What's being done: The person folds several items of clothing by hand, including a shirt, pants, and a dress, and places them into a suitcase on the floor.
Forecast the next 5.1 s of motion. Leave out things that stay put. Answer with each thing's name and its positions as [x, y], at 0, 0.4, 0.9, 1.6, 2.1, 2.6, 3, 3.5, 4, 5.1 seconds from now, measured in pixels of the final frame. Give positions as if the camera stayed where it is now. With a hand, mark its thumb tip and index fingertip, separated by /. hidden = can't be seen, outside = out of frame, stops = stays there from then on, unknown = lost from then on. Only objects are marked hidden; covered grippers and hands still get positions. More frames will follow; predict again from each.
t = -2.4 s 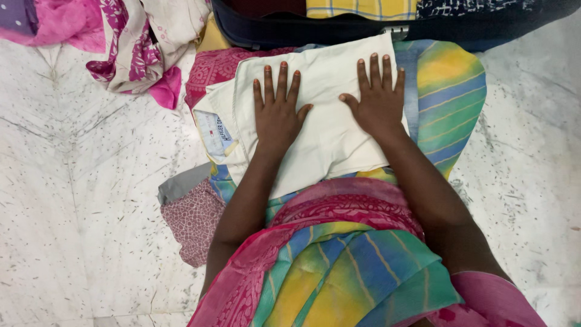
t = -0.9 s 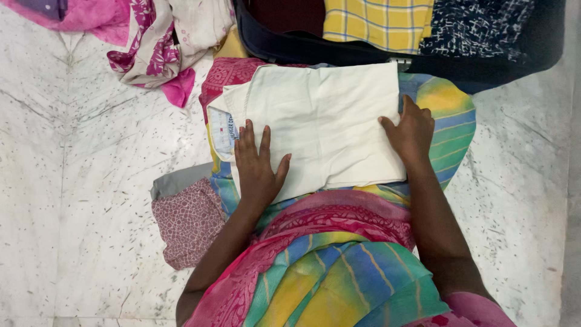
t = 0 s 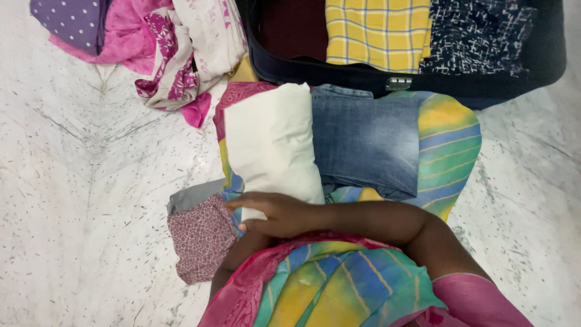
cream white shirt: [272, 145] [273, 146] [301, 130] [293, 135] [289, 133] [289, 137] [281, 130] stops
left hand: [271, 147]/[279, 122] [269, 148]/[277, 129] [273, 123]/[280, 108] [254, 116]/[257, 100] [254, 115]/[254, 100] [254, 119]/[253, 105] [182, 136]/[175, 129] [178, 132]/[169, 124] [207, 127]/[205, 114] [201, 123]/[184, 110]
right hand: [239, 231]/[221, 207] [397, 113]/[385, 106] [379, 122]/[343, 118] [403, 111]/[354, 108] [354, 134]/[356, 125] [334, 134]/[337, 135] [347, 128]/[347, 128] [472, 107]/[468, 119] unknown

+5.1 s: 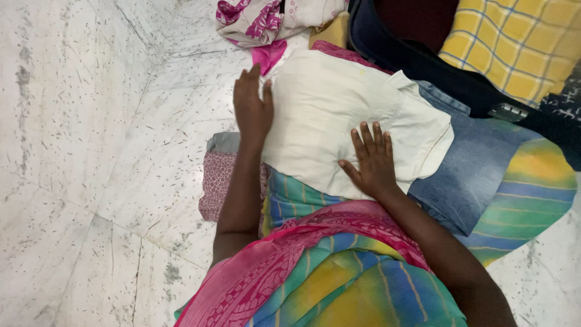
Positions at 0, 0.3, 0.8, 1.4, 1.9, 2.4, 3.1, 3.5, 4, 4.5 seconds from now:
cream white shirt: [350, 120] [344, 124] [348, 121] [346, 120] [346, 121] [356, 121] [354, 133] [353, 130] [360, 124] [364, 124]
left hand: [274, 86]/[262, 68] [384, 162]/[394, 131] [272, 85]/[257, 80] [336, 107]/[326, 71] [265, 100]/[253, 91] [323, 99]/[314, 64] [343, 98]/[332, 72] [344, 98]/[335, 72] [389, 116]/[394, 71] [392, 117]/[397, 109]
right hand: [341, 163]/[354, 131] [345, 156]/[358, 129] [341, 161]/[354, 130] [340, 161]/[352, 129] [338, 162]/[350, 131] [338, 159]/[350, 128] [338, 162]/[348, 131] [338, 163]/[350, 132] [367, 149]/[374, 132] [416, 93]/[411, 82]

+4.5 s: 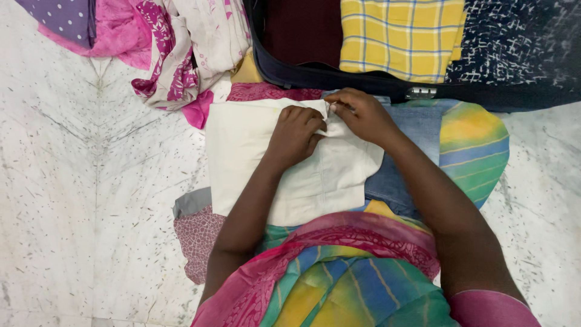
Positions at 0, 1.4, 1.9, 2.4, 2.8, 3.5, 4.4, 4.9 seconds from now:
cream white shirt: [290, 159] [289, 154] [291, 156] [294, 153] [294, 154] [288, 159] [255, 175] [284, 160]
left hand: [322, 137]/[323, 129] [322, 149]/[323, 145] [324, 145]/[322, 134] [328, 132]/[313, 114] [330, 133]/[312, 116] [318, 116]/[310, 97] [296, 170]/[291, 145] [276, 133]/[261, 109]
right hand: [334, 109]/[326, 100] [330, 140]/[321, 135] [337, 137]/[325, 134] [345, 137]/[344, 127] [345, 129]/[348, 128] [326, 119]/[318, 102] [317, 130]/[317, 107] [284, 162]/[283, 135]

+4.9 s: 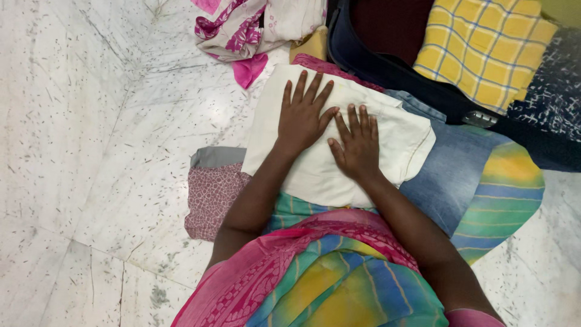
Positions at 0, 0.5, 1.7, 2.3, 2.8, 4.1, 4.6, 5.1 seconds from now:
cream white shirt: [336, 136] [342, 132] [366, 163] [428, 159] [519, 174] outside stops
white dress with pink floral print: [295, 22] [295, 22] [295, 22] [295, 22] [295, 22] [295, 22] [295, 22] outside
left hand: [336, 108]/[330, 80] [280, 94]/[286, 94] [350, 211]/[374, 156] [355, 147]/[369, 139] [332, 137]/[354, 115] outside outside [312, 29]/outside
right hand: [331, 140]/[339, 113] [345, 132]/[367, 103] [377, 179]/[369, 155] [437, 177]/[437, 140] outside outside [467, 37]/[494, 29] [422, 43]/[456, 17]

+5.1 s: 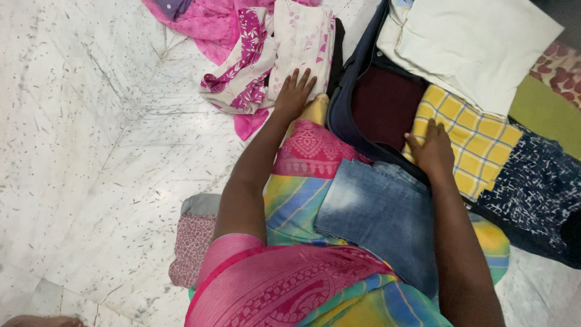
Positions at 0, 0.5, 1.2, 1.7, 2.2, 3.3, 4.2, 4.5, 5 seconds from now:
white dress with pink floral print: [301, 53] [299, 51] [303, 47] [284, 39] [299, 84] [472, 223] [502, 192] [444, 112] [448, 119]
left hand: [306, 101]/[314, 77] [277, 80]/[281, 72] [288, 82]/[290, 66] [249, 11]/[268, 6] outside [351, 175]/[357, 152] [404, 104]/[405, 62] [384, 92]/[370, 49] [371, 86]/[388, 50]
right hand: [405, 135]/[434, 118] [407, 136]/[430, 125] [412, 136]/[432, 126] [411, 137]/[429, 126] [387, 142]/[434, 101] [497, 226]/[503, 187] [534, 185]/[534, 163] [452, 125]/[464, 113] [443, 142]/[475, 124]

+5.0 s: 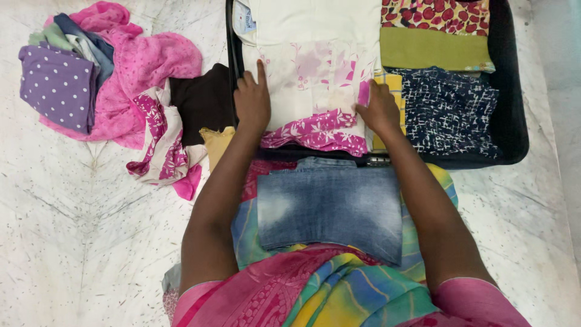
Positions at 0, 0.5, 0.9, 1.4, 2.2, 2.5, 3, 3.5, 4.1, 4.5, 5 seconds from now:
folded faded blue jeans: [329, 207] [329, 207] [329, 207] [329, 207] [336, 190] [338, 194] [342, 237] [393, 229] [433, 53] [426, 1] [420, 4]
left hand: [266, 94]/[259, 60] [297, 148]/[291, 106] [304, 113]/[291, 84] [305, 90]/[287, 65] [297, 187]/[289, 169] [319, 200]/[316, 180] [299, 239]/[313, 167] [293, 215]/[325, 208] [357, 80]/[355, 71] [380, 32]/[372, 0] [387, 47]/[379, 22]
right hand: [350, 109]/[368, 80] [321, 147]/[327, 104] [334, 119]/[344, 90] [336, 85]/[356, 63] [379, 188]/[407, 171] [372, 197]/[385, 184] [398, 281]/[382, 252] [462, 235]/[460, 208] [494, 53]/[504, 41] [453, 18]/outside [424, 28]/[452, 16]

